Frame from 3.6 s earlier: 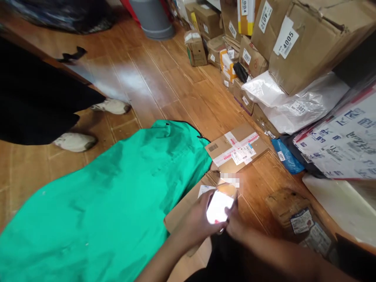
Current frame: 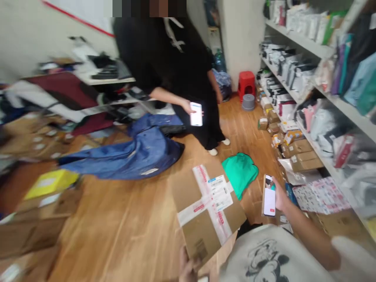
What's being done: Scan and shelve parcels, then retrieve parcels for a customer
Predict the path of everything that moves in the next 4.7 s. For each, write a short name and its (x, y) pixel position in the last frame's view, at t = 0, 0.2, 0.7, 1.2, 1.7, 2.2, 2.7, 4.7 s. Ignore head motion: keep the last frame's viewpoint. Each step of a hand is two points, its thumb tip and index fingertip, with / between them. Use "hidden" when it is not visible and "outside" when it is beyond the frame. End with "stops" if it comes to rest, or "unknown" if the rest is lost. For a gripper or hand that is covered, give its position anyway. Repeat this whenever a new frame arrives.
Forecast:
flat cardboard box with white and red crossed tape: (208, 205) (179, 217) (127, 259) outside outside outside outside outside
smartphone: (269, 196) (248, 203) (201, 220) (147, 234) (147, 233) (155, 232) (162, 232) outside
left hand: (197, 256)/(193, 245) (171, 276)/(170, 250) outside outside outside outside outside outside
right hand: (267, 176)/(267, 186) (252, 183)/(243, 189) (199, 200)/(192, 205) (132, 226)/(139, 216) (128, 226)/(139, 219) unknown

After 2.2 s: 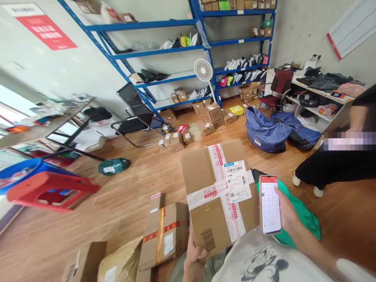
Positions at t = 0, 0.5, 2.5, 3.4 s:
flat cardboard box with white and red crossed tape: (221, 193) (219, 196) (209, 194) (208, 198)
smartphone: (270, 206) (270, 209) (233, 215) (244, 202)
left hand: (206, 250)/(202, 221) (202, 256)/(199, 226) (203, 243)/(199, 224) (203, 246)/(198, 231)

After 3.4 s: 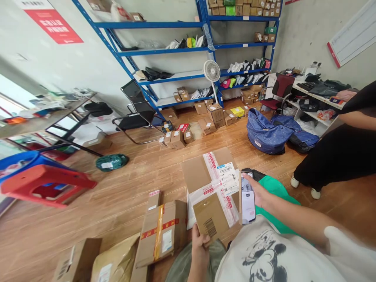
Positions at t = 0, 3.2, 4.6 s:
smartphone: (247, 197) (214, 125) (212, 83)
left hand: (209, 236)/(204, 222) (211, 119)/(216, 123) unknown
right hand: (240, 174)/(237, 182) (216, 115)/(215, 120) (212, 82)/(213, 82)

